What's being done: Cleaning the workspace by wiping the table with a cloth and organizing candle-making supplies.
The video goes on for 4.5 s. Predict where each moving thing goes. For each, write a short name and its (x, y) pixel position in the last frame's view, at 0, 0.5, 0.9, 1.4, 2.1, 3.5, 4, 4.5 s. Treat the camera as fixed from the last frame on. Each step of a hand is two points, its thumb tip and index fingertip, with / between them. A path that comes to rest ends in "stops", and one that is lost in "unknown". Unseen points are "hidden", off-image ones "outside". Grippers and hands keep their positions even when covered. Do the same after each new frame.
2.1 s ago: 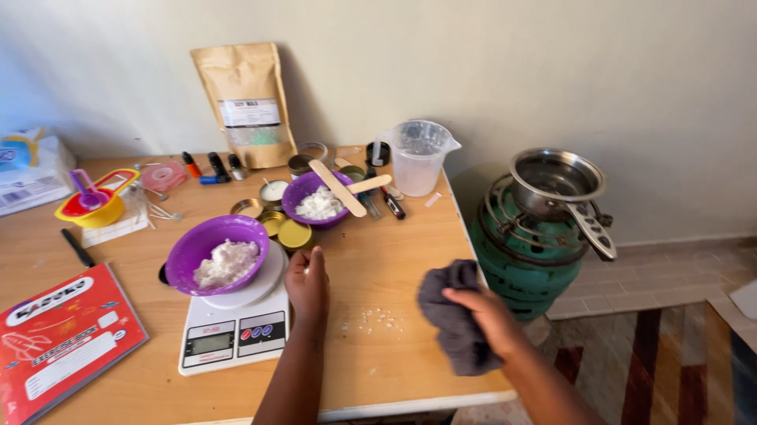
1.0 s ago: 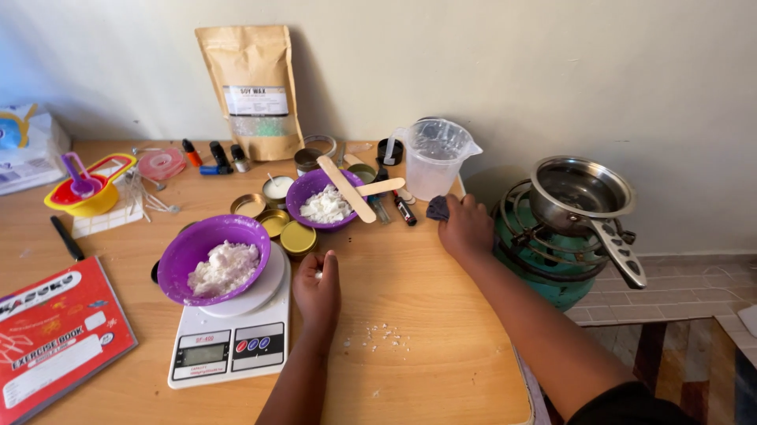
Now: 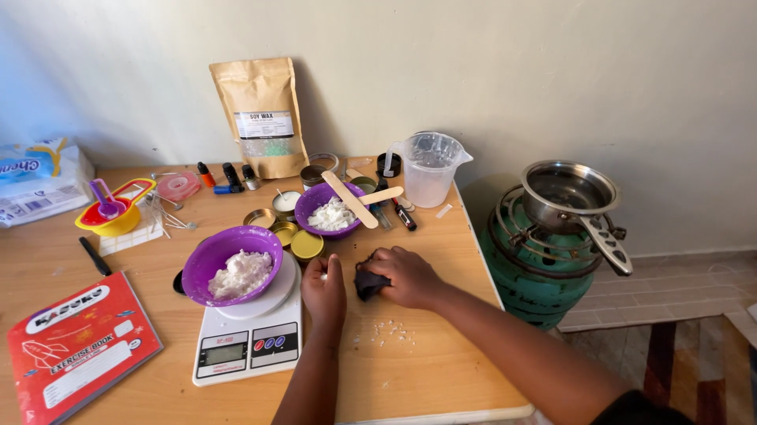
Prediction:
dark grey cloth: (369, 282) (428, 267) (454, 267) (388, 257) (410, 280) (454, 284) (475, 346) (445, 220)
small crumpled white tissue: (324, 276) (319, 277) (313, 279) (300, 283) (305, 283) (312, 282) stops
left hand: (331, 258)/(335, 274) (327, 261)/(331, 273) (319, 262)/(327, 270) (303, 264)/(311, 271) (309, 264)/(313, 273) (318, 264)/(323, 273) (318, 263)/(325, 277) (320, 262)/(327, 271)
right hand: (382, 288)/(365, 270) (435, 276)/(425, 255) (463, 279)/(463, 259) (395, 267)/(393, 246) (424, 286)/(400, 269) (464, 292)/(446, 276) (494, 363)/(462, 327) (450, 229)/(447, 217)

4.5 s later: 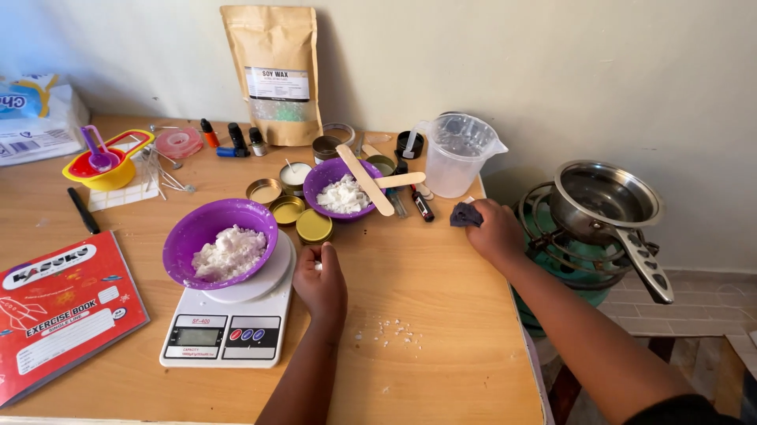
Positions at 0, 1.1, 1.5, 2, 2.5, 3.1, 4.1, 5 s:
dark grey cloth: (466, 215) (478, 347) (457, 264) (446, 215) (441, 249) (375, 259) (487, 290) (416, 257)
small crumpled white tissue: (318, 267) (320, 269) (323, 266) (320, 265) (320, 265) (322, 264) (318, 268) (264, 352)
left hand: (327, 249)/(333, 259) (327, 251)/(333, 265) (332, 248)/(336, 258) (329, 248)/(334, 258) (329, 248)/(333, 258) (330, 248)/(332, 259) (327, 250)/(331, 260) (307, 361)/(266, 319)
right hand: (470, 226)/(468, 212) (487, 367)/(474, 321) (463, 278)/(461, 252) (454, 229)/(459, 210) (447, 265)/(455, 243) (381, 273)/(380, 248) (494, 306)/(492, 279) (424, 268)/(428, 254)

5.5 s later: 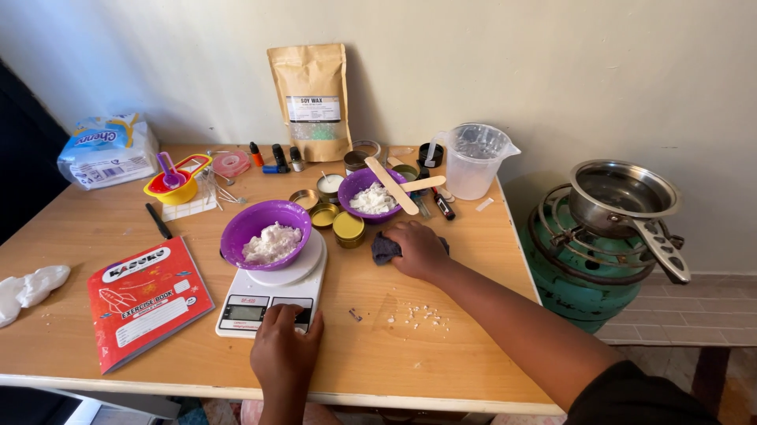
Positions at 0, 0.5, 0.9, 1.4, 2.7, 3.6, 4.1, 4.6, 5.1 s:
dark grey cloth: (387, 248) (479, 229) (464, 288) (458, 249) (476, 224) (498, 285) (442, 294) (444, 301) (480, 280)
small crumpled white tissue: (303, 332) (295, 336) (289, 339) (286, 339) (374, 254) (360, 262) (400, 225) (378, 221) hidden
left hand: (317, 317)/(300, 314) (317, 314)/(301, 316) (305, 312)/(301, 319) (296, 312)/(296, 317) (386, 239)/(385, 244) (327, 233)/(341, 238) (358, 202)/(383, 207) (338, 205)/(361, 203) (427, 249)/(410, 254)
right hand: (396, 259)/(384, 235) (476, 238)/(469, 217) (474, 298)/(456, 281) (470, 257)/(461, 246) (471, 231)/(473, 211) (484, 281)/(482, 273) (439, 269)/(429, 270) (441, 324)/(431, 279) (478, 296)/(471, 251)

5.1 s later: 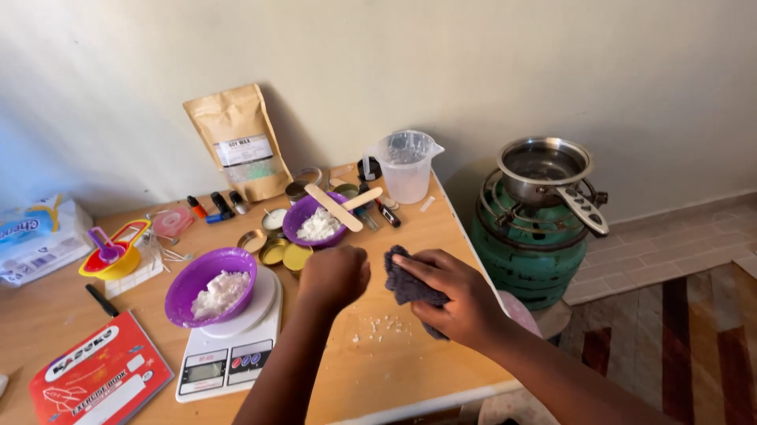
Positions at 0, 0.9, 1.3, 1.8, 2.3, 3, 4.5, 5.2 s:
dark grey cloth: (410, 284) (369, 267) (446, 247) (440, 244) (426, 192) (410, 241) (423, 234) (398, 185)
small crumpled white tissue: hidden hidden (389, 302) (365, 307) (374, 251) (280, 237) (333, 163) (258, 199)
left hand: (370, 262)/(356, 271) (392, 306)/(386, 311) (417, 294)/(400, 303) (388, 269)/(388, 266) (424, 241)/(389, 200) (301, 163)/(303, 180) (385, 170)/(373, 166) (288, 127)/(286, 134)
right hand: (414, 299)/(394, 259) (385, 299)/(358, 269) (434, 229)/(426, 217) (456, 189)/(442, 200) (445, 134)/(419, 147) (461, 138)/(444, 140) (420, 124)/(401, 120) (522, 124)/(511, 120)

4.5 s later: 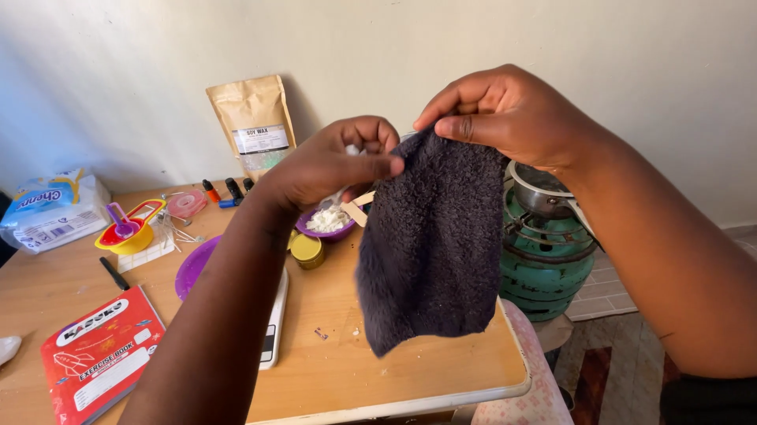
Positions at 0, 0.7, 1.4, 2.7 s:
dark grey cloth: (432, 236) (411, 186) (466, 205) (407, 189)
small crumpled white tissue: (349, 159) (272, 190) (391, 124) (315, 142)
left hand: (400, 171)/(388, 165) (307, 121)/(305, 129) (441, 96)/(436, 97) (355, 123)/(353, 127)
right hand: (437, 127)/(419, 122) (538, 134)/(528, 129) (492, 87)/(471, 76) (451, 126)/(447, 117)

